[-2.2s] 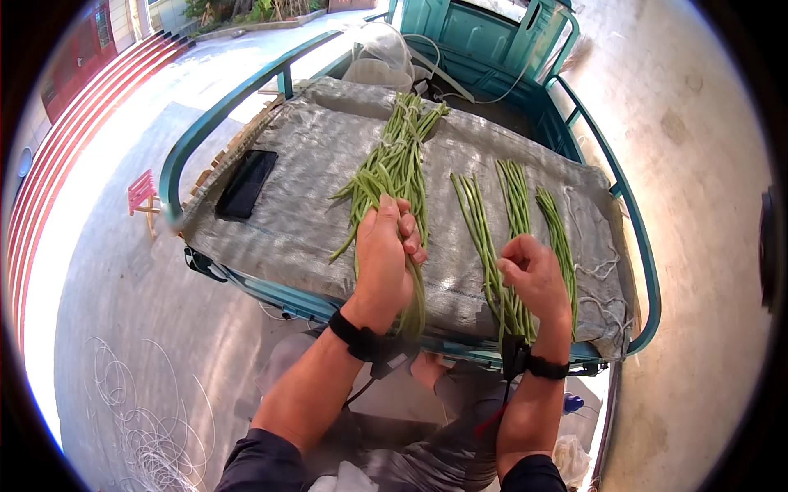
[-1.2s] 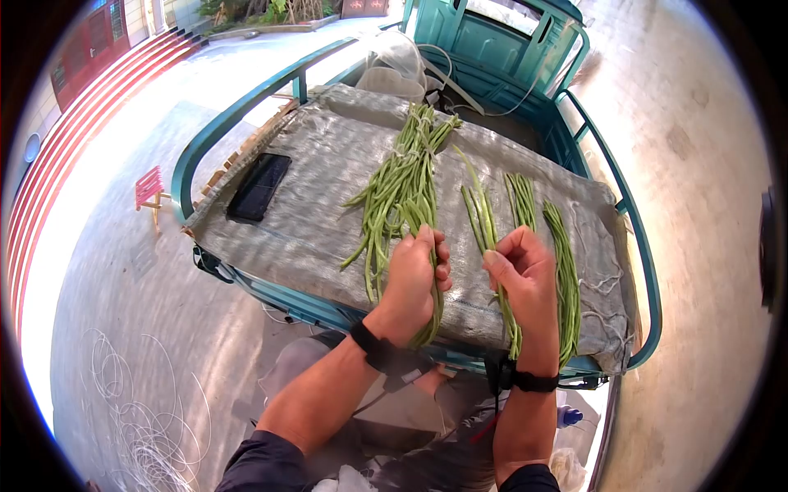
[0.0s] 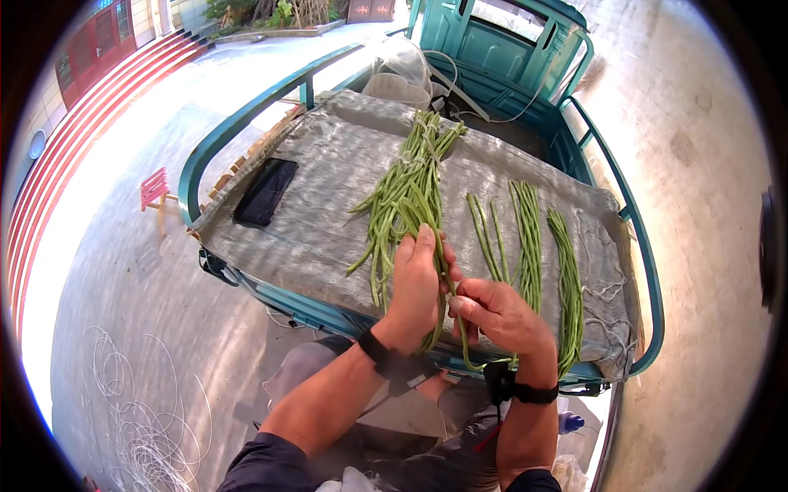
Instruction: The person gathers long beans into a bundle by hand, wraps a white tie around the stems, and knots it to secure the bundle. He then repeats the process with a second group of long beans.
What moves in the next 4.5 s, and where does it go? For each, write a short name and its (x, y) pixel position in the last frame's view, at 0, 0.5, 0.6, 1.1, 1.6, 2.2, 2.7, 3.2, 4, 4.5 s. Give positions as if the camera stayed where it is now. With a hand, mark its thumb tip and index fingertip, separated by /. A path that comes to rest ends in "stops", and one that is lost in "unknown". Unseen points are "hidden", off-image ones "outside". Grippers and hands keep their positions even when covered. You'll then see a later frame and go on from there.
single long bean: (452, 290) (448, 290) (448, 291) (449, 292) (443, 300) (444, 317) (444, 314) (446, 314) hidden hidden
single long bean: (504, 257) (504, 257) (504, 257) (504, 257) (504, 257) (504, 257) (521, 255) (472, 279) (439, 302) (439, 304)
left hand: (424, 227)/(442, 238) (421, 224)/(438, 233) (422, 224)/(439, 233) (423, 222)/(440, 232) (417, 218)/(436, 226) (421, 222)/(439, 232) (427, 227)/(444, 236) (424, 225)/(445, 231) (403, 223)/(425, 227) (402, 221)/(424, 225)
right hand: (456, 303)/(464, 318) (454, 316)/(467, 321) (456, 317)/(468, 322) (457, 316)/(474, 323) (447, 317)/(458, 325) (508, 281)/(517, 276) (520, 261)/(521, 256) (473, 291)/(480, 281) (455, 339)/(466, 325) (460, 344)/(468, 333)

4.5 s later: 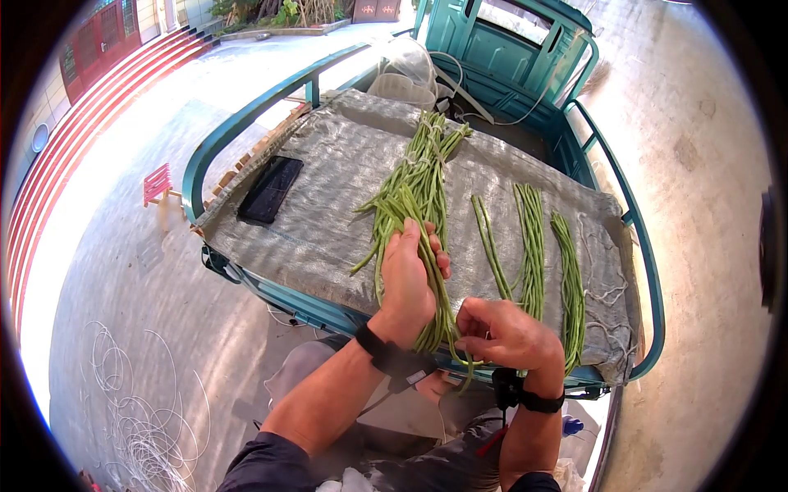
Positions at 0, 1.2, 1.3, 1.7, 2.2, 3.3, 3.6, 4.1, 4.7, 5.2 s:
bunch of long beans: (427, 266) (427, 265) (428, 268) (431, 271) (435, 274) (445, 278) (445, 276) (450, 274) stops
single long bean: hidden (498, 268) (498, 268) (499, 271) (514, 267) (467, 295) (461, 301) (467, 305) stops
left hand: (408, 221)/(429, 226) (413, 221)/(430, 230) (414, 223)/(430, 231) (418, 226)/(435, 234) (427, 229)/(442, 240) (445, 227)/(461, 240) (442, 226)/(456, 233) (450, 226)/(461, 233) stops
right hand: (464, 345)/(471, 334) (517, 277)/(523, 270) (519, 277)/(524, 273) (510, 279)/(515, 274) (517, 273)/(518, 269) (476, 314)/(483, 305) (474, 331)/(479, 315) (473, 331)/(487, 324) stops

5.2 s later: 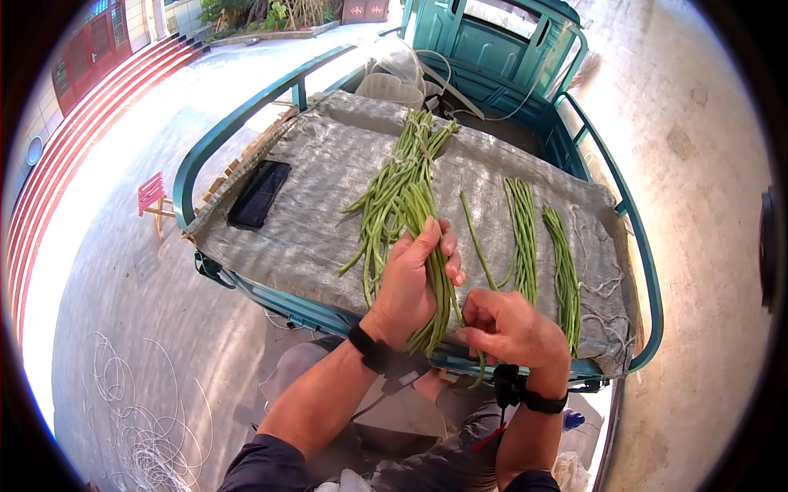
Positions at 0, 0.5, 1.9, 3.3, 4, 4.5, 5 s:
bunch of long beans: (436, 268) (437, 270) (430, 272) (419, 265) (418, 270) (480, 264) (497, 283)
single long bean: (483, 262) (483, 262) (502, 251) (428, 305) (427, 311) hidden hidden
left hand: (429, 219)/(447, 226) (430, 219)/(448, 228) (418, 228)/(443, 238) (400, 220)/(424, 230) (413, 221)/(428, 234) (490, 267)/(479, 256) (507, 290)/(501, 240)
right hand: (464, 332)/(477, 323) (476, 284)/(486, 274) (502, 263)/(504, 259) (450, 335)/(451, 326) (440, 334)/(434, 328) (504, 264)/(488, 248) (509, 253)/(492, 260)

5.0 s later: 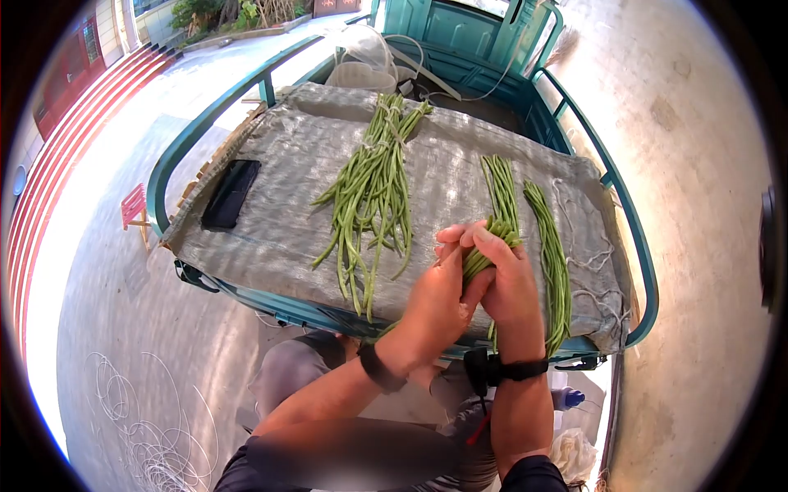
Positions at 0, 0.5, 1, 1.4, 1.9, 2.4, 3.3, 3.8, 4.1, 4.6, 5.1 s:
bunch of long beans: (473, 264) (476, 291) (493, 298) (490, 322) (483, 321) (492, 323) (552, 315) (559, 314) (543, 319) (494, 298) (484, 293)
left hand: (485, 271)/(474, 219) (488, 314)/(486, 309) (496, 325)/(496, 303) (504, 343)/(513, 327) (487, 350)/(497, 332) (505, 352)/(508, 337) (485, 386)/(479, 381) (479, 382)/(473, 378) (511, 378)/(520, 312) (503, 340)/(503, 320) (492, 302)/(488, 284)
right hand: (483, 231)/(465, 240) (545, 213)/(518, 231) (558, 219)/(535, 245) (545, 271)/(524, 290) (505, 318)/(494, 300) (613, 236)/(569, 263) (679, 240)/(648, 251) (680, 241)/(647, 263) (607, 236)/(579, 268) (490, 253)/(489, 278) (510, 210)/(500, 246)

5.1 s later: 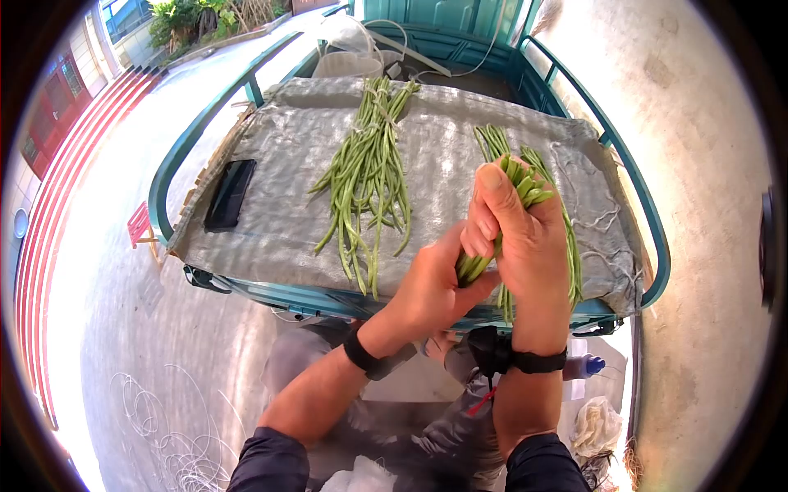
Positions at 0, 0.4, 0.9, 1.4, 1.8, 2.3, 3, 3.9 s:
bunch of long beans: (480, 256) (482, 269) (497, 248) (489, 262) (489, 256) (488, 243) (466, 239) (488, 249)
left hand: (492, 266)/(487, 248) (497, 299)/(497, 288) (490, 250)/(488, 294) (479, 247)/(492, 290) (489, 261)/(496, 260) (494, 273)/(493, 264) (485, 265)/(492, 222) (488, 257)/(475, 290)
right hand: (491, 165)/(489, 204) (503, 174)/(499, 207) (522, 171)/(497, 192) (506, 169)/(498, 202) (493, 170)/(492, 194) (509, 178)/(511, 203) (458, 194)/(459, 212) (502, 186)/(491, 212)

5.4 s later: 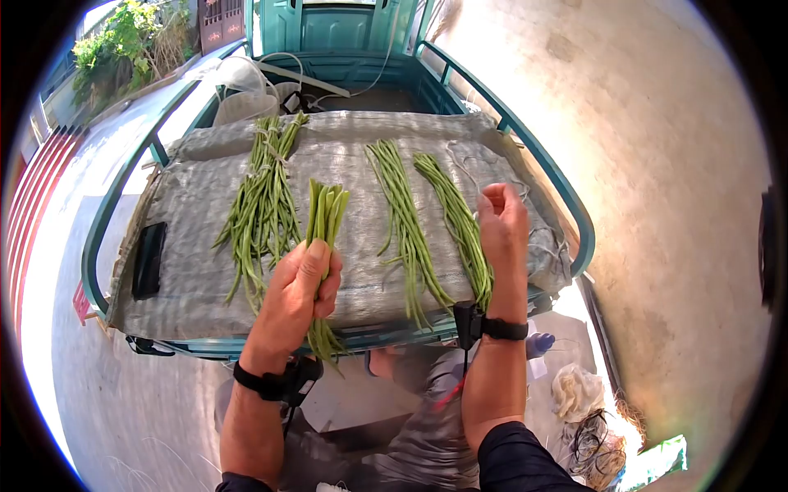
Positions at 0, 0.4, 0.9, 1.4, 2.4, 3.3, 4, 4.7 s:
bunch of long beans: (320, 258) (318, 257) (323, 257) (318, 255) (315, 258) (304, 259) (336, 265) (362, 268)
white tie: (496, 245) (496, 245) (497, 242) (496, 202) (310, 278) (321, 274) (303, 267) (322, 261)
left hand: (320, 240)/(337, 272) (320, 238)/(335, 275) (323, 238)/(337, 278) (321, 239)/(339, 270) (324, 240)/(335, 263) (307, 231)/(327, 248) (349, 253)/(358, 278) (377, 272)/(379, 286)
right hand: (482, 195)/(486, 195) (515, 234)/(511, 229) (508, 242)/(506, 237) (521, 209)/(522, 204) (339, 277)/(339, 264) (397, 250)/(402, 245) (375, 256)/(379, 250) (402, 233)/(399, 223)

